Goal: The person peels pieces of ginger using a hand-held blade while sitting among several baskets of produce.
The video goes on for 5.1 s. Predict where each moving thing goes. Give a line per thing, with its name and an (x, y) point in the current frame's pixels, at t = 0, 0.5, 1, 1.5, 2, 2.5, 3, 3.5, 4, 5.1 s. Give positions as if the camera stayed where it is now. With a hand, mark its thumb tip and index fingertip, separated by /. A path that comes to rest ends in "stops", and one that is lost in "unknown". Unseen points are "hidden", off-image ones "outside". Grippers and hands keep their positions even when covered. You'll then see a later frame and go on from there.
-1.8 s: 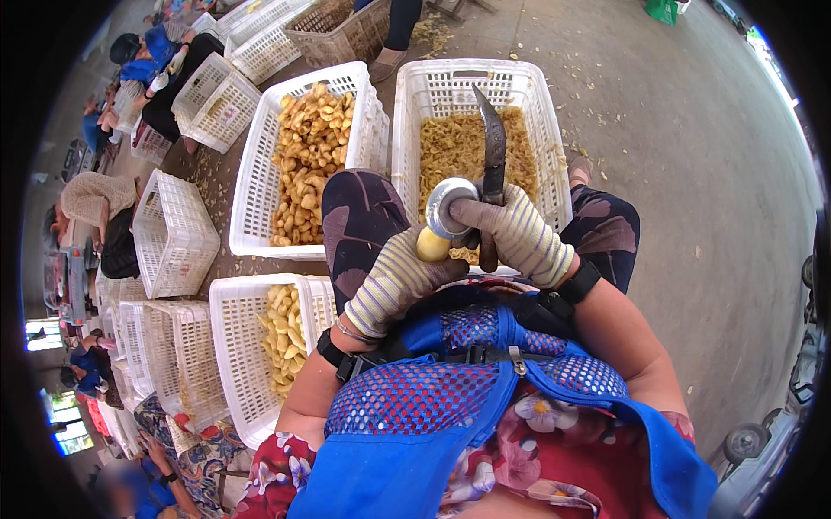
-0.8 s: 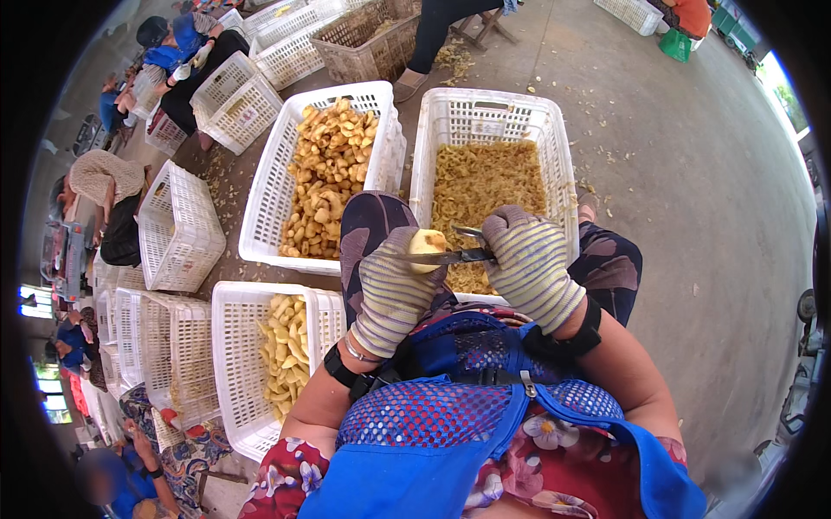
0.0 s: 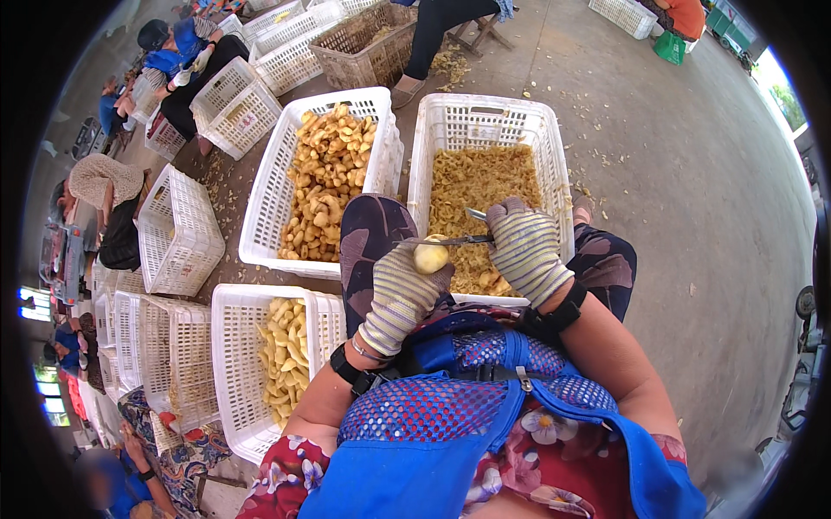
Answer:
curved dark knife: (465, 240) (522, 212) (464, 255) (446, 258) (463, 250) (537, 199) (535, 205) (534, 203) (566, 195) (580, 217)
round metal peeler: (476, 215) (535, 226) (476, 233) (468, 225) (477, 221) (526, 222) (495, 254) (492, 239) (511, 219) (499, 236)
small peeled ginger piece: (431, 254) (427, 261) (419, 243) (429, 247) (443, 252) (435, 265) (445, 268) (447, 263) (471, 215) (431, 226)
left hand: (452, 262)/(439, 241) (463, 274)/(448, 256) (462, 258)/(449, 241) (476, 280)/(464, 271) (478, 279)/(472, 285) (479, 284)/(468, 269) (464, 273)/(454, 245) (453, 264)/(447, 233) (449, 225)/(467, 169) (469, 243)/(468, 201)
right hand: (499, 243)/(501, 231) (546, 236)/(549, 232) (500, 263)/(503, 242) (492, 255)/(494, 242) (500, 251)/(500, 235) (541, 232)/(549, 222) (502, 265)/(501, 257) (500, 241)/(494, 249) (528, 224)/(505, 223) (510, 235)/(500, 213)

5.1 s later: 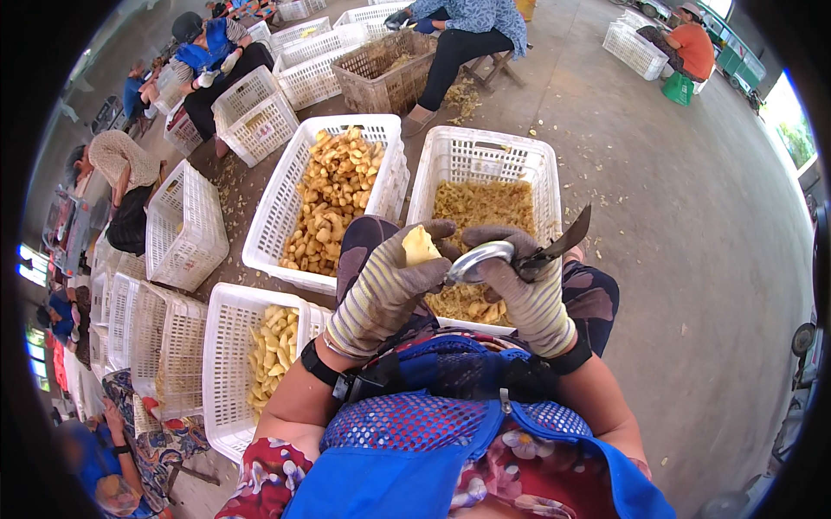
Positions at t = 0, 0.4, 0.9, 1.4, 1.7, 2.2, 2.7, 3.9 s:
curved dark knife: (556, 248) (531, 237) (505, 203) (470, 220) (516, 202) (492, 217) (498, 213) (475, 211)
round metal peeler: (479, 261) (470, 257) (487, 231) (451, 261) (488, 245) (460, 251) (460, 238) (442, 248)
small peeled ginger piece: (419, 247) (420, 264) (428, 274) (426, 277) (421, 277) (421, 275) (423, 258) (427, 277)
left hand: (451, 264)/(456, 227) (453, 289)/(444, 268) (447, 297)/(446, 283) (435, 290)/(426, 275) (420, 287)/(414, 269) (417, 288)/(415, 265) (441, 279)/(429, 237) (454, 295)/(460, 275)
right hand: (489, 260)/(482, 240) (482, 266)/(482, 255) (495, 234)/(499, 228) (463, 264)/(468, 254) (499, 245)/(503, 246) (470, 253)/(478, 259) (469, 233)/(471, 245) (447, 247)/(453, 246)

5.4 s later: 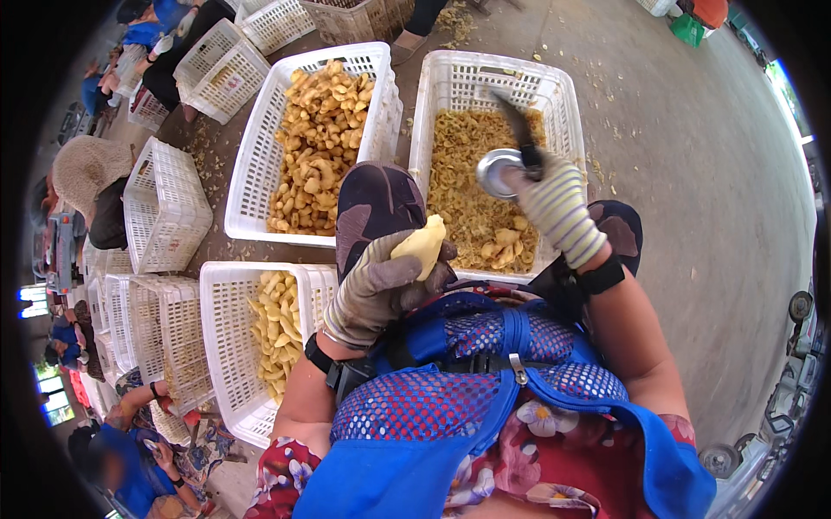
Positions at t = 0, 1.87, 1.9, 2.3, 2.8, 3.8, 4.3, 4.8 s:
curved dark knife: (525, 140) (555, 154) (558, 159) (600, 162) (618, 167) (655, 184) stops
round metal peeler: (501, 173) (531, 198) (534, 201) (569, 195) (585, 181) (610, 200) (609, 192) (611, 189)
small peeled ginger piece: (419, 247) (383, 259) (373, 265) (269, 334) hidden hidden hidden hidden
large branched ginger root: (505, 245) (505, 245) (505, 245) (505, 245) (505, 245) (505, 245) (505, 235) (502, 227)
left hand: (425, 253)/(455, 250) (398, 280)/(400, 274) (387, 283)/(389, 277) (257, 333)/(261, 337) (471, 181)/(461, 177) (503, 264)/(493, 253) (495, 250)/(484, 240) (497, 251)/(483, 229)
right hand: (512, 173)/(514, 165) (539, 200)/(539, 191) (543, 203)/(544, 193) (577, 204)/(577, 201) (593, 180)/(591, 186) (613, 197)/(612, 204) (616, 190)/(611, 201) (618, 186)/(611, 199)

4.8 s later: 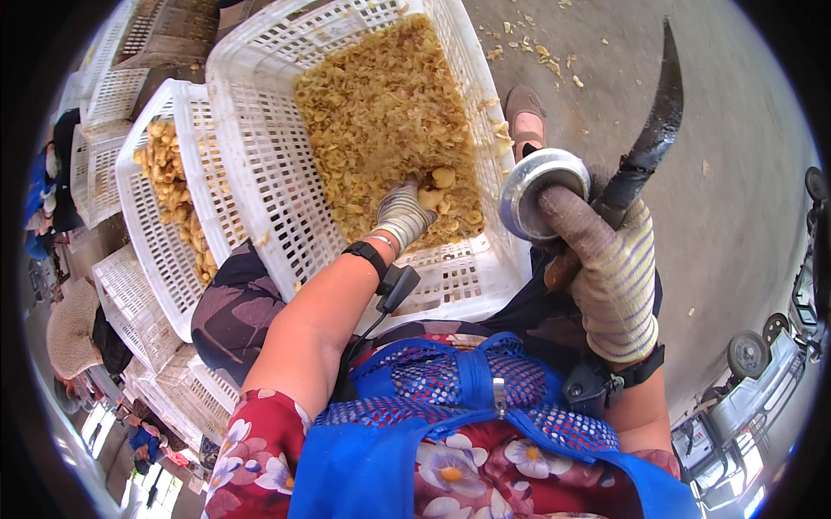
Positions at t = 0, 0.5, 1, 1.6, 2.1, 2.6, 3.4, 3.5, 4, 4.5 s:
curved dark knife: (639, 158) (647, 156) (542, 193) (459, 293) (472, 335) (458, 116) (323, 245) (318, 269) (320, 319) (355, 202)
round metal peeler: (544, 195) (554, 185) (464, 215) (378, 310) (381, 339) (433, 179) (338, 272) (322, 300) (316, 330) (368, 255)
large branched ginger root: (434, 193) (425, 209) (378, 236) (342, 315) (308, 399) (301, 441) (297, 380) (303, 369) (317, 356) (309, 384)
left hand: (441, 217)/(420, 189) (440, 220)/(421, 203) (384, 243)/(379, 191) (409, 346)/(376, 265) (355, 378)/(370, 349) (358, 420)/(359, 390) (355, 376)/(342, 342) (360, 366)/(342, 330) (354, 342)/(334, 322) (361, 381)/(340, 339)
right hand: (556, 198)/(550, 204) (563, 198)/(548, 197) (492, 233)/(470, 216) (404, 325)/(379, 299) (388, 351)/(401, 330) (439, 187)/(453, 151) (342, 279)/(342, 247) (328, 309)/(329, 275) (330, 335)/(328, 308) (370, 264)/(377, 222)

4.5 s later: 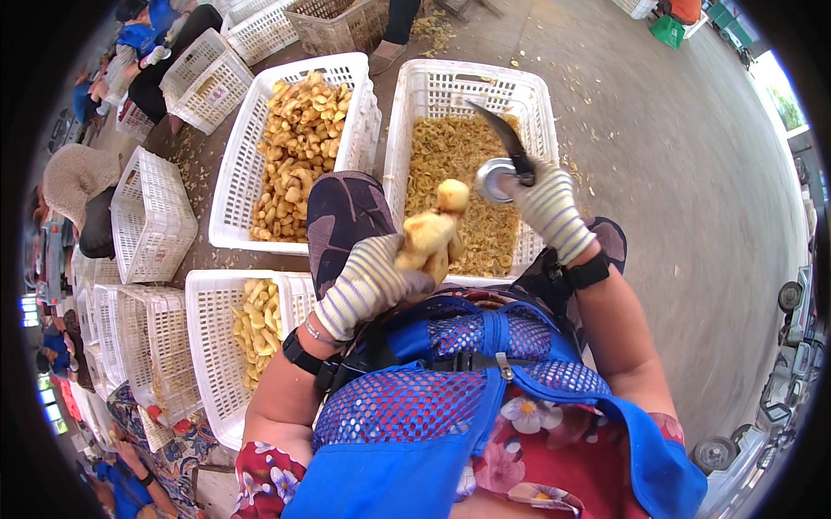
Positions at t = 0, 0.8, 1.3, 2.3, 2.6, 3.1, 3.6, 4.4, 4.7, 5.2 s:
curved dark knife: (512, 145) (509, 157) (601, 145) (571, 135) (597, 143) (575, 141) (519, 154) (605, 141) (501, 154) (486, 183)
round metal peeler: (497, 180) (488, 187) (558, 159) (497, 167) (511, 177) (501, 174) (493, 187) (568, 172) (474, 205) (464, 222)
large branched ginger root: (432, 231) (436, 235) (429, 248) (455, 233) (462, 248) (467, 240) (442, 221) (423, 229) (427, 229) (425, 222)
left hand: (443, 279)/(426, 254) (438, 280)/(443, 256) (429, 293)/(433, 264) (456, 277)/(433, 244) (448, 283)/(461, 226) (470, 288)/(488, 251) (448, 278)/(460, 256) (434, 276)/(441, 256) (431, 281)/(445, 255) (425, 275)/(402, 214)
right hand: (504, 177)/(507, 167) (508, 191)/(508, 177) (565, 169)/(565, 174) (505, 168)/(501, 167) (519, 178)/(511, 164) (515, 173)/(509, 167) (514, 186)/(519, 176) (565, 177)/(565, 176) (482, 207)/(487, 200) (478, 224)/(482, 210)

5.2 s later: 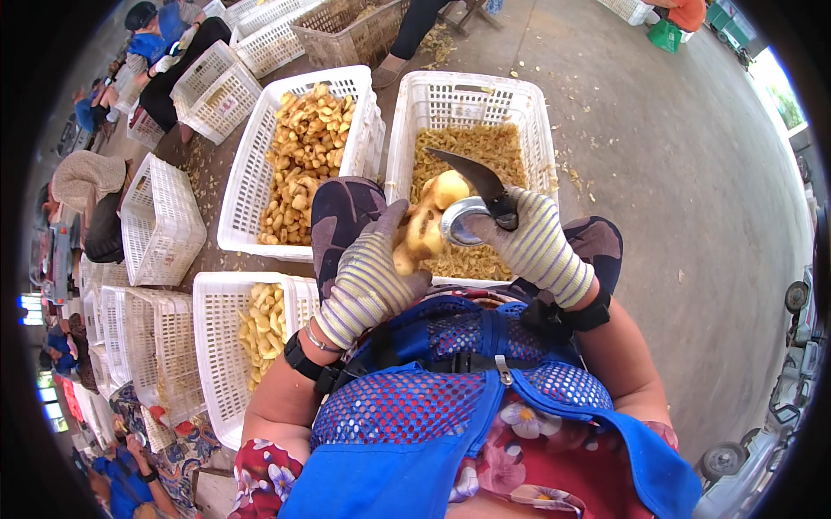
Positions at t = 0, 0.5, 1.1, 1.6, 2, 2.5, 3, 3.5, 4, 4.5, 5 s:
curved dark knife: (486, 184) (468, 191) (498, 128) (440, 155) (467, 132) (497, 130) (451, 213) (430, 232) (435, 235) (427, 223) (414, 209)
round metal peeler: (465, 222) (457, 223) (483, 174) (442, 196) (468, 172) (484, 179) (454, 207) (450, 216) (457, 204) (452, 184) (438, 177)
large branched ginger root: (428, 223) (416, 222) (412, 216) (405, 217) (414, 215) (417, 212) (391, 214) (389, 215) (392, 215) (390, 210) (378, 203)
left hand: (427, 274)/(407, 216) (421, 271)/(400, 214) (396, 256)/(390, 201) (399, 256)/(393, 201) (404, 255)/(400, 204) (408, 252)/(398, 199) (399, 258)/(376, 207) (399, 260)/(375, 215) (395, 258)/(374, 196) (395, 259)/(368, 192) (391, 253)/(356, 183)
right hand: (478, 223)/(483, 210) (472, 228)/(482, 220) (497, 172)/(501, 167) (454, 191)/(466, 191) (475, 166)/(486, 167) (493, 175)/(500, 174) (477, 229)/(476, 212) (475, 242)/(470, 222) (480, 228)/(480, 217) (469, 197)/(475, 191) (459, 186)/(461, 177)

